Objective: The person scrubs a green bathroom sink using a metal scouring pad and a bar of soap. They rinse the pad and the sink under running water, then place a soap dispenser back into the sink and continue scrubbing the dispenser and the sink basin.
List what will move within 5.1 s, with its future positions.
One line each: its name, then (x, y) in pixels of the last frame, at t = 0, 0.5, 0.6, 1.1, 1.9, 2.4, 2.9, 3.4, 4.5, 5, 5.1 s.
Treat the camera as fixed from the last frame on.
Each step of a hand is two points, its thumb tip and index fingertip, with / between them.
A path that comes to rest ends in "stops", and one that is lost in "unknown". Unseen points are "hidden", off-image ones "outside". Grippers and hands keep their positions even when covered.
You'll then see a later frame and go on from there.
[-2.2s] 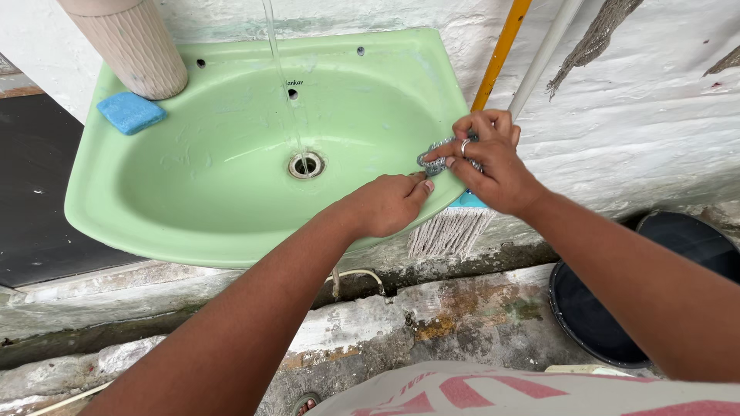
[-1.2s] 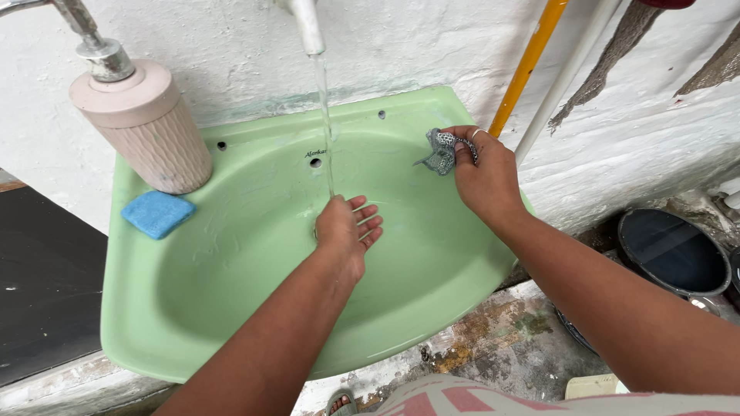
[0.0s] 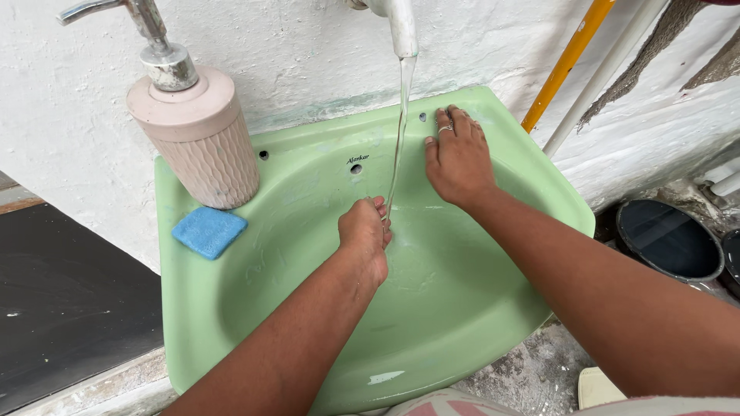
metal mesh scouring pad: (451, 112) (474, 121) (452, 124) (467, 115) (388, 155) (386, 221) (449, 294) hidden (490, 278) (395, 327) (369, 333)
left hand: (371, 207)/(385, 202) (389, 215)/(400, 209) (385, 218)/(398, 211) (369, 221)/(381, 216) (353, 218)/(365, 217) (360, 215)/(370, 212) (390, 216)/(409, 222) (459, 275)/(441, 301) (396, 336)/(383, 316) (370, 353)/(362, 321) (341, 347)/(336, 320)
right hand: (434, 140)/(444, 112) (466, 134)/(470, 112) (449, 138)/(451, 115) (447, 132)/(455, 108) (409, 186)/(379, 146) (387, 199)/(369, 206) (438, 310)/(438, 302) (484, 278)/(480, 280) (513, 286)/(484, 268) (412, 370)/(385, 346) (385, 379)/(361, 354)

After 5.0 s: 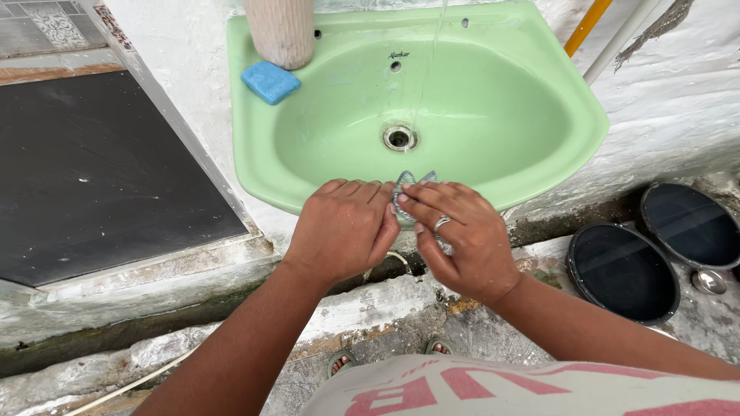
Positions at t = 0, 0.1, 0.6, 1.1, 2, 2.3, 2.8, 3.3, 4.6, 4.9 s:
metal mesh scouring pad: (413, 192) (382, 195) (390, 188) (275, 180) (258, 163) (285, 151) (426, 140) (407, 185) stops
left hand: (388, 212)/(384, 192) (366, 204)/(363, 188) (317, 194)/(322, 180) (273, 181)/(276, 138) (267, 175)/(251, 127) (285, 168)/(280, 141) (311, 168)/(308, 161) (388, 121)/(403, 126) (368, 119)/(382, 109) (362, 63)/(357, 65)
right hand: (422, 224)/(403, 202) (399, 228)/(383, 205) (427, 198)/(412, 185) (324, 213)/(294, 191) (297, 189)/(274, 162) (308, 171)/(314, 156) (435, 175)/(431, 148) (398, 93)/(399, 116) (391, 121)/(394, 110) (356, 34)/(344, 38)

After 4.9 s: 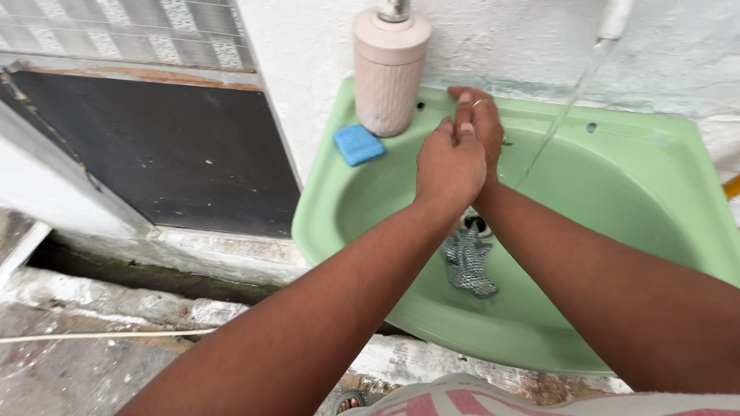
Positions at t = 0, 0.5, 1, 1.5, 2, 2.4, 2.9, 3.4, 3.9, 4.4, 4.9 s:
pink soap dispenser: (388, 72) (388, 72) (416, 72) (469, 140) (491, 156) (488, 159) (487, 149) (506, 170) (485, 144) (484, 156) (487, 161)
left hand: (463, 129)/(459, 126) (399, 148)/(361, 116) (444, 117)/(390, 72) (518, 171)/(466, 131) (539, 173)/(517, 149) (535, 165)/(493, 151) (541, 148)/(485, 158) (518, 132)/(500, 131) (485, 109)/(475, 138) (499, 115)/(465, 146) (496, 120)/(469, 149)
right hand: (467, 96)/(453, 96) (445, 146)/(468, 109) (452, 119)/(455, 65) (540, 134)/(523, 117) (563, 151)/(536, 160) (550, 134)/(526, 146) (567, 138)/(544, 150) (527, 168)/(488, 166) (520, 142)/(506, 162) (525, 148)/(498, 164) (517, 153)/(492, 157)

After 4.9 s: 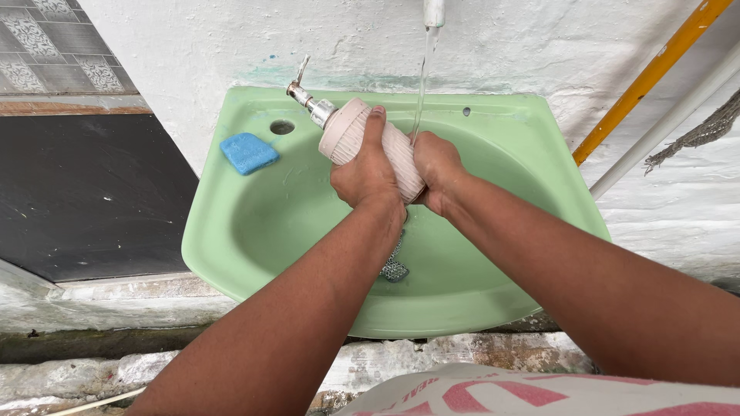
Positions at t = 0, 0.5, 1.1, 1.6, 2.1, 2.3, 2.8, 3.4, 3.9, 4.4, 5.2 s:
pink soap dispenser: (372, 147) (379, 143) (375, 137) (385, 142) (399, 170) (403, 172) (411, 171) (411, 176) (404, 182) (407, 196) (407, 157)
left hand: (381, 110)/(368, 140) (377, 100)/(370, 111) (382, 94)/(355, 115) (396, 88)/(369, 115) (429, 132)/(377, 121) (440, 175)/(385, 126) (446, 188)/(401, 128) (442, 195)/(402, 139) (439, 190)/(399, 141) (439, 164)/(406, 130) (429, 99)/(384, 111)
right hand: (411, 139)/(392, 146) (425, 143)/(398, 150) (418, 138)/(388, 143) (424, 121)/(408, 137) (431, 99)/(425, 100) (419, 104)/(427, 62) (422, 89)/(417, 82) (411, 89)/(403, 84) (433, 102)/(400, 82) (434, 62)/(412, 73) (446, 120)/(423, 147)

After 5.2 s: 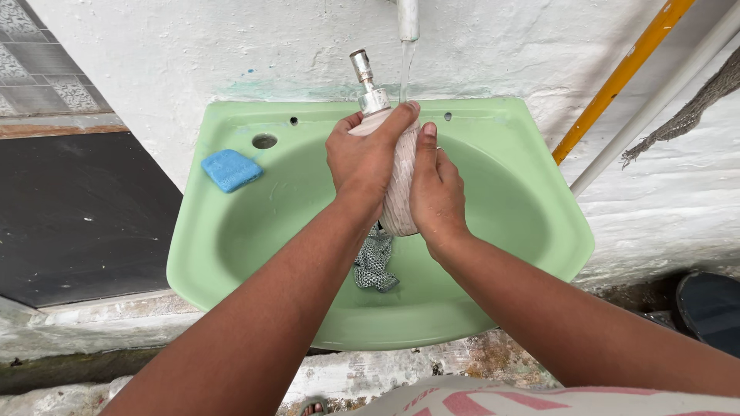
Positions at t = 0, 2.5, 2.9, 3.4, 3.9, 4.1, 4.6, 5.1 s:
metal mesh scouring pad: (375, 261) (375, 261) (375, 261) (375, 261) (375, 261) (375, 261) (387, 234) (418, 206)
pink soap dispenser: (393, 165) (326, 152) (328, 148) (343, 114) (325, 108) (302, 114) (295, 122) (343, 156)
left hand: (410, 107)/(367, 120) (379, 115)/(343, 117) (379, 115)/(343, 117) (389, 94)/(348, 100) (371, 91)/(325, 96) (358, 99)/(309, 98) (358, 108)/(308, 95) (404, 155)/(360, 114)
right hand: (429, 127)/(409, 154) outside outside outside (484, 54)/(448, 65) (362, 230)/(366, 232) (372, 220)/(377, 231) (410, 176)/(393, 188)

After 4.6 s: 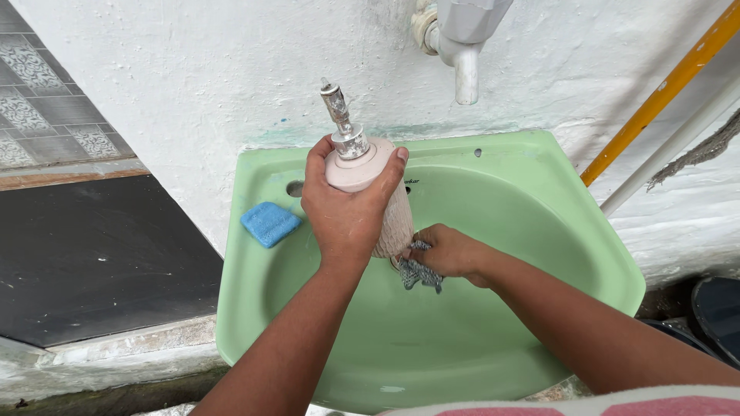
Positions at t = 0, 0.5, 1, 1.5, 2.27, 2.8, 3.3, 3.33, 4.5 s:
metal mesh scouring pad: (419, 268) (449, 239) (495, 251) (485, 257) (270, 240) (377, 274) (385, 241) (386, 240) (387, 221)
pink soap dispenser: (372, 194) (390, 206) (448, 215) (438, 221) (396, 228) stops
blue soap bar: (269, 223) (269, 223) (269, 223) (269, 223) (240, 237) (389, 202) (378, 208) stops
left hand: (401, 153)/(345, 138) (443, 196)/(392, 151) (490, 241)/(451, 180) (484, 253)/(424, 181) (283, 157)/(295, 157) (384, 199)/(393, 196) (375, 186)/(406, 203) (377, 187)/(407, 204) (383, 206)/(400, 208)
right hand: (401, 254)/(406, 263) (440, 209)/(421, 220) (486, 231)/(486, 221) (511, 228)/(510, 226) (254, 261)/(278, 221) (390, 203)/(373, 212) (381, 212)/(385, 208) (384, 207)/(387, 203) (376, 215)/(381, 199)

